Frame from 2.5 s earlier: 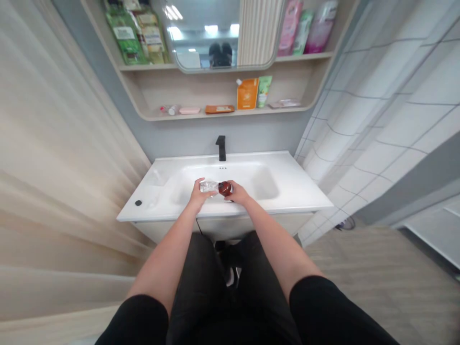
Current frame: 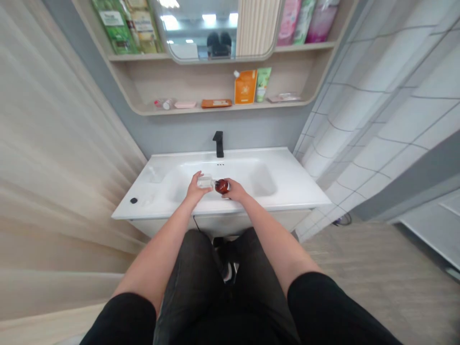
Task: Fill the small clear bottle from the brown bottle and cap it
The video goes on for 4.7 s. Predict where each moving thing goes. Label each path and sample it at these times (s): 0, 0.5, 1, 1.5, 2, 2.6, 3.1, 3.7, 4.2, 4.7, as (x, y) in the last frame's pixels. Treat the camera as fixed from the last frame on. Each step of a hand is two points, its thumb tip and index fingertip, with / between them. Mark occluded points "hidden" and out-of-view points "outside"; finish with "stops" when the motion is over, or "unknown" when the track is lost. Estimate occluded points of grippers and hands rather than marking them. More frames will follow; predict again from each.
small clear bottle: (205, 182) (205, 181) (205, 181) (206, 178) (207, 178) (208, 176) (209, 175) (211, 173) (213, 171) (216, 168)
left hand: (213, 189)/(202, 172) (212, 188)/(203, 169) (213, 187)/(203, 168) (214, 186)/(205, 166) (214, 185)/(206, 165) (213, 184)/(207, 164) (212, 184)/(208, 162) (213, 182)/(212, 159) (214, 180)/(216, 157) (215, 178)/(220, 155)

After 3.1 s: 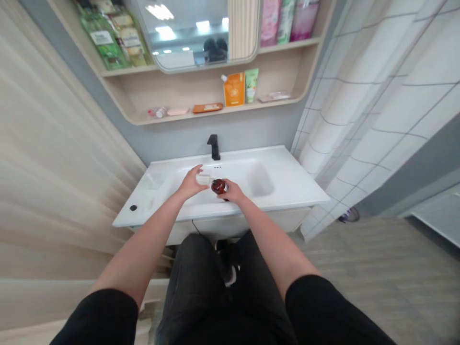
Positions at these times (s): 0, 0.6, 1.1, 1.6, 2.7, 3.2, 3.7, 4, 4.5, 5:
small clear bottle: (204, 178) (206, 176) (207, 174) (210, 171) (219, 168) (221, 169) (222, 170) (221, 170) (207, 173) (196, 188)
left hand: (208, 187)/(203, 166) (209, 185)/(206, 163) (209, 183)/(210, 160) (210, 181)/(213, 158) (216, 175)/(225, 154) (218, 175)/(229, 156) (220, 173)/(232, 158) (218, 175)/(230, 157) (212, 181)/(205, 162) (202, 191)/(196, 187)

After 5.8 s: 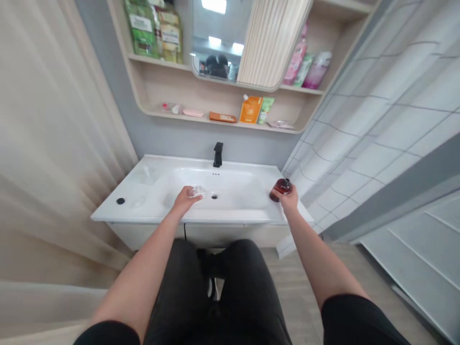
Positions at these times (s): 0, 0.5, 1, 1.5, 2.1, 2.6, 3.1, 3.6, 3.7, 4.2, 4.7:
small clear bottle: (197, 191) (198, 191) (199, 192) (208, 197) (214, 198) stops
white pump cap with tube: (137, 202) (137, 202) (137, 202) (137, 202) (141, 201) (197, 192) (196, 192) (201, 196) (201, 198) stops
right hand: (273, 190)/(285, 184) (279, 189)/(290, 186) (229, 206)/(232, 194) (209, 206)/(214, 195) (211, 206)/(216, 195) (213, 204)/(217, 192) (213, 206)/(215, 192) stops

